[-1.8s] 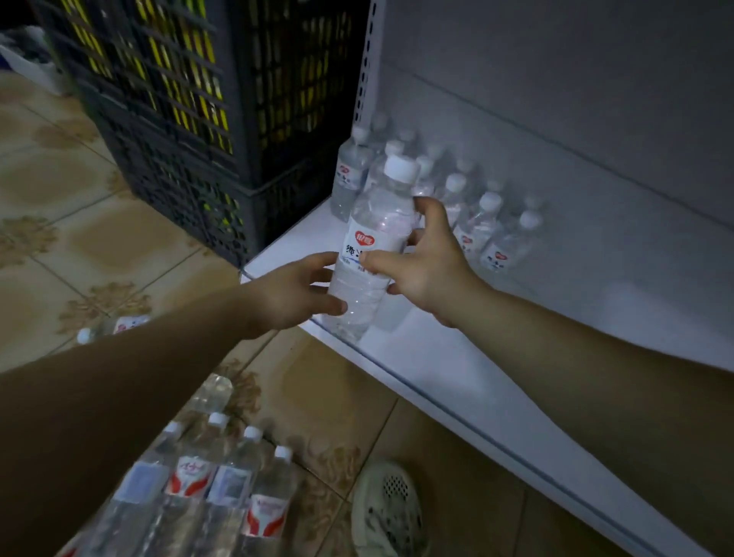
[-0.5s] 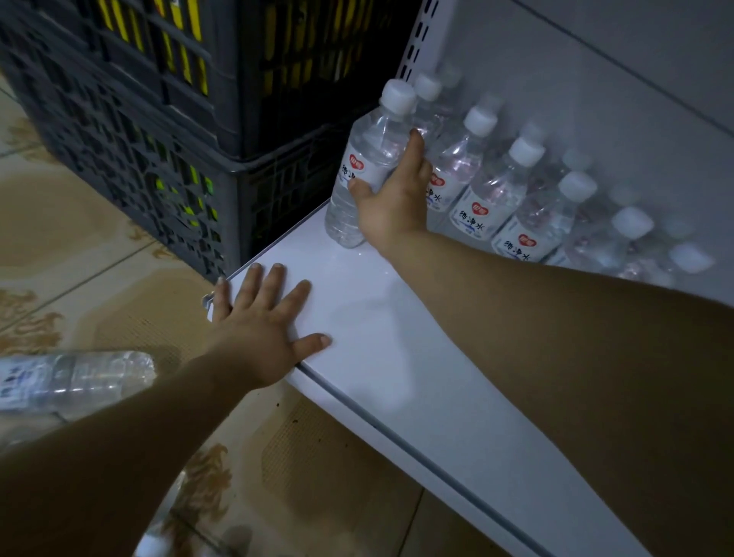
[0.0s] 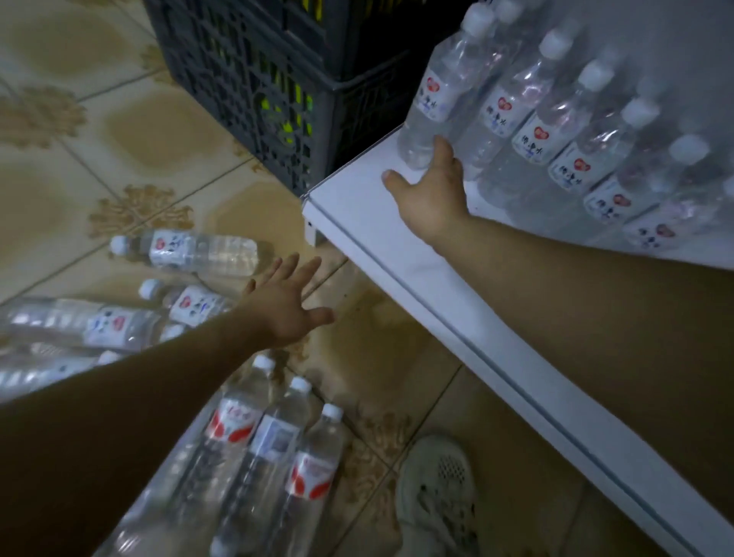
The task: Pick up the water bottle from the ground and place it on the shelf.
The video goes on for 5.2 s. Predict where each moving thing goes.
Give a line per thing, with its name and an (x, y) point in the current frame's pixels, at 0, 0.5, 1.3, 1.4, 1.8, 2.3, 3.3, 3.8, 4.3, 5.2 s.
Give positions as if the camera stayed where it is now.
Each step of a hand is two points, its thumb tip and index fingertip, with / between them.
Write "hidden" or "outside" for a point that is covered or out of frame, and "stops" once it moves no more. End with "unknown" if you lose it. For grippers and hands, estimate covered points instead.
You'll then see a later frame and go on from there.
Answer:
clear water bottle with white heart-logo label: hidden outside outside outside hidden hidden outside (499, 190) (476, 124) (472, 126)
left hand: (335, 309)/(315, 250) (201, 550)/(165, 469) outside outside unknown
right hand: (385, 165)/(436, 134) (218, 426)/(259, 383) outside outside outside unknown

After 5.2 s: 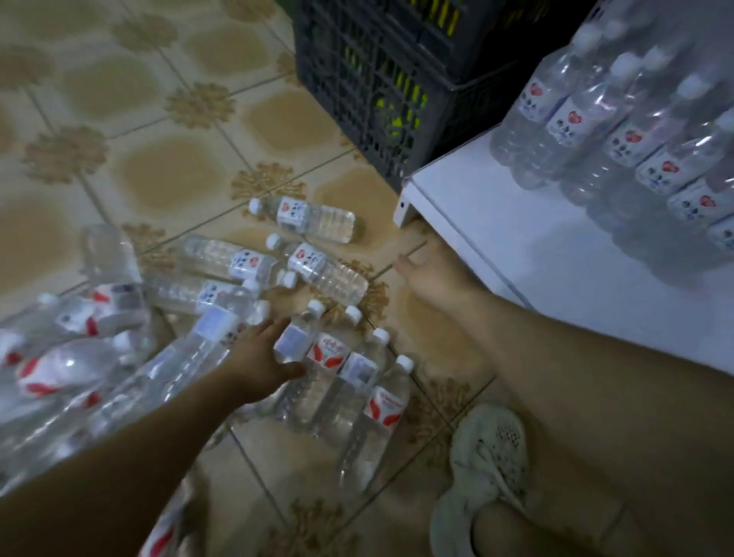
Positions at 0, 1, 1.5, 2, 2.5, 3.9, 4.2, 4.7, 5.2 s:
clear water bottle with white heart-logo label: (292, 348) (289, 337) outside outside (675, 220) (591, 164) stops
clear water bottle with red and white label: (377, 423) (377, 423) (377, 423) (377, 423) (377, 423) (377, 423) (377, 423) (382, 419) (553, 498)
left hand: (312, 368)/(289, 310) (278, 387)/(272, 335) outside outside (617, 268)/(602, 209) (429, 303)/(415, 259) (366, 393)/(349, 351) (379, 445)/(363, 404) outside/(562, 520)
right hand: (395, 249)/(420, 233) (295, 312)/(292, 271) unknown

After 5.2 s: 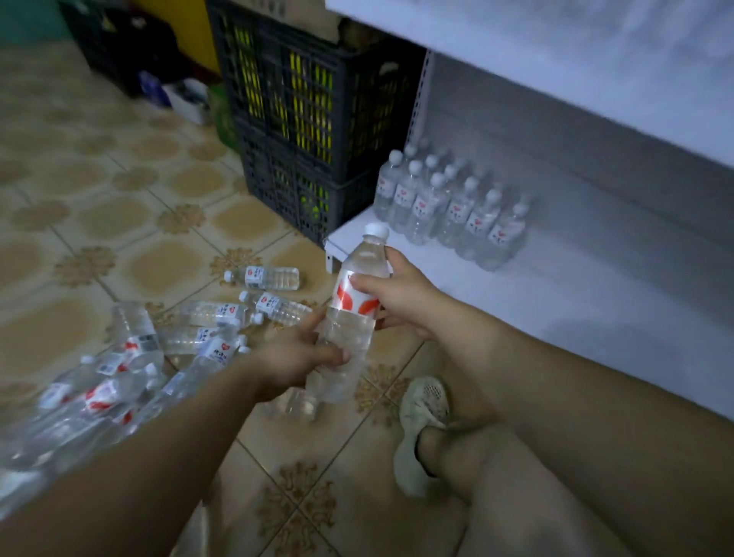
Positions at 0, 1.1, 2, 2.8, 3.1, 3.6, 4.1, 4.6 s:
clear water bottle with red and white label: (352, 312) outside outside outside outside outside stops
left hand: (344, 359)/(350, 311) outside (581, 42)/(547, 26) (573, 37)/(549, 30) (573, 40)/(548, 29) (584, 38)/(556, 29) (448, 149)/(420, 98) outside
right hand: (351, 276)/(358, 258) outside outside outside outside outside (496, 22)/(539, 6) outside/(113, 50)

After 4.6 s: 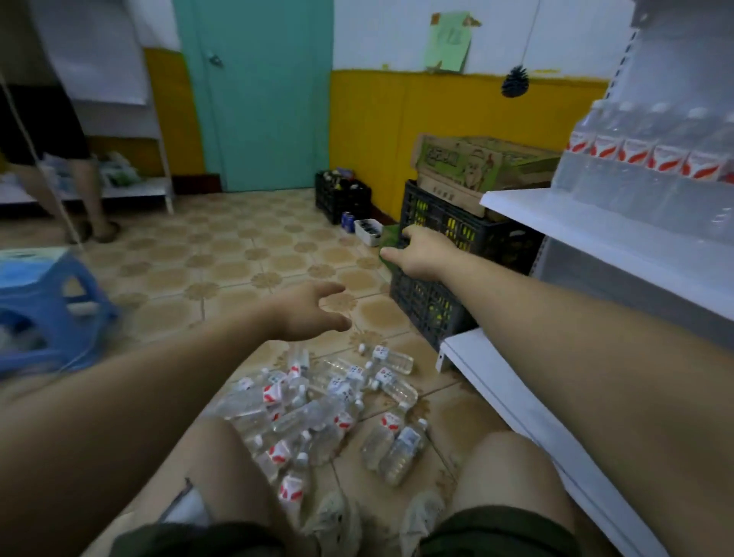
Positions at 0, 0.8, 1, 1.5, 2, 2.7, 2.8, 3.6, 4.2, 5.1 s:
clear water bottle with red and white label: hidden (166, 460) (166, 460) (176, 446) (185, 441) (298, 272) (332, 243) outside outside outside
left hand: (353, 319)/(345, 281) (151, 411)/(136, 375) (133, 435)/(119, 408) (164, 463)/(150, 454) (180, 460)/(169, 453) (296, 312)/(300, 286) (328, 290)/(331, 260) (677, 235)/(682, 206) (663, 241)/(643, 231) (658, 248)/(646, 236)
right hand: (380, 246)/(404, 227) (178, 326)/(206, 302) (174, 362)/(201, 343) (191, 417)/(210, 416) (193, 426)/(219, 416) (300, 243)/(305, 234) (343, 206)/(345, 202) (710, 191)/outside outside (709, 210)/outside

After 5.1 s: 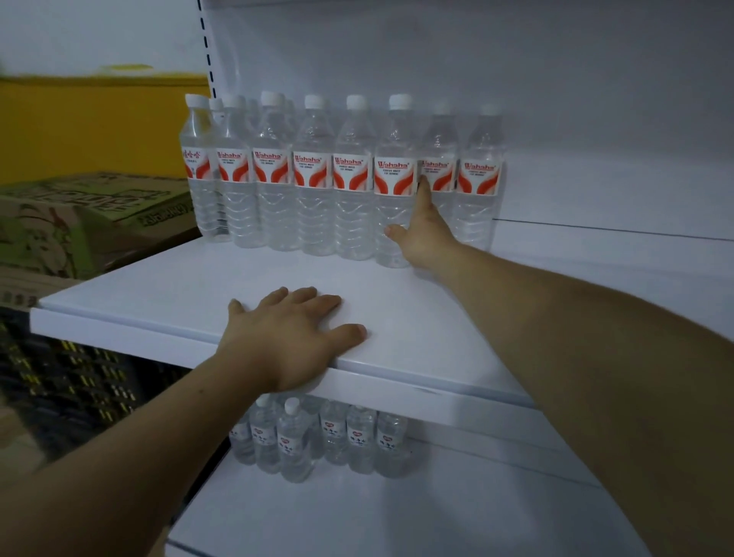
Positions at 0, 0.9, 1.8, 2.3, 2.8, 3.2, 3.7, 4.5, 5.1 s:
clear water bottle with white heart-logo label: outside outside outside outside outside outside outside (305, 522) (329, 466)
left hand: (362, 322)/(341, 290) (198, 500)/(192, 394) unknown
right hand: (386, 226)/(421, 172) (245, 288)/(302, 232) outside outside outside outside unknown

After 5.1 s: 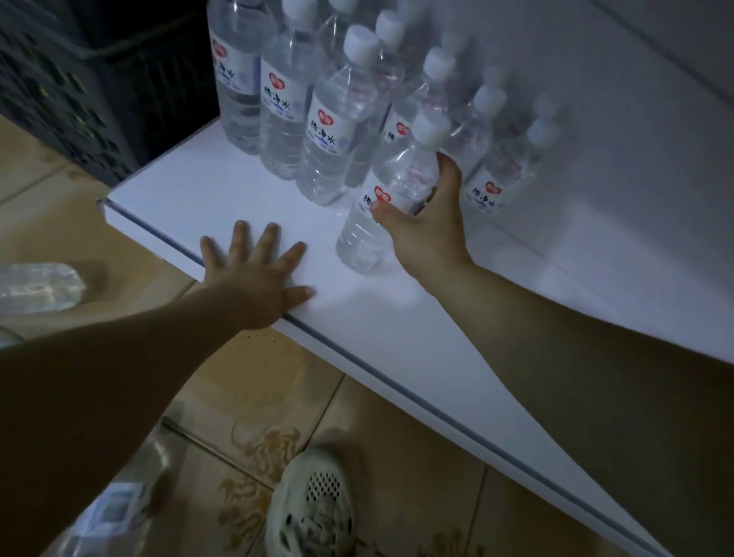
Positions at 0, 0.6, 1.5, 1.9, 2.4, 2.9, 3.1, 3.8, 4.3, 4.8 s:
clear water bottle with white heart-logo label: (390, 193) (380, 149) (380, 161) stops
clear water bottle with red and white label: outside outside outside outside (39, 521) outside hidden hidden hidden hidden
left hand: (315, 284)/(303, 233) (312, 286)/(302, 236) outside outside outside outside unknown
right hand: (374, 207)/(425, 158) (365, 166)/(427, 122) outside outside (16, 459)/(62, 454) outside unknown

